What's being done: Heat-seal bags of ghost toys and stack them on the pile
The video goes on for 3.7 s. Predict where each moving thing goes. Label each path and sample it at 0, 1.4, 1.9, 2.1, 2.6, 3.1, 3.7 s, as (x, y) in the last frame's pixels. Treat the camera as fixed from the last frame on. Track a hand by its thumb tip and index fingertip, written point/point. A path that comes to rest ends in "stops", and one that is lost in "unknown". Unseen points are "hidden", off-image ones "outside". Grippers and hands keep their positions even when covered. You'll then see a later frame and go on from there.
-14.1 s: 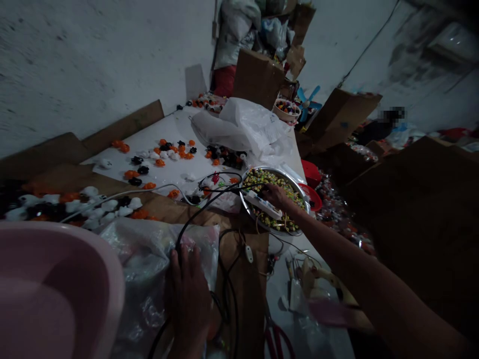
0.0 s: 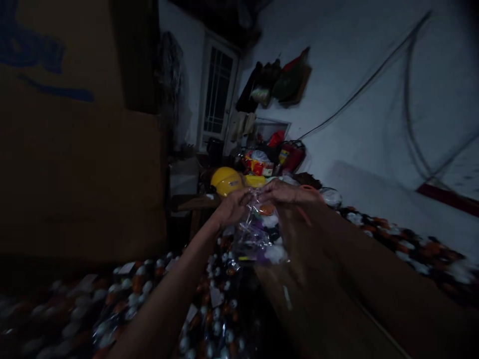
clear bag of ghost toys: (259, 231) outside outside outside outside outside outside
left hand: (257, 199)/(258, 202) outside (441, 350)/(416, 337) (427, 337)/(415, 339) (434, 342)/(414, 338) (405, 317)/(397, 319) (423, 331)/(408, 324)

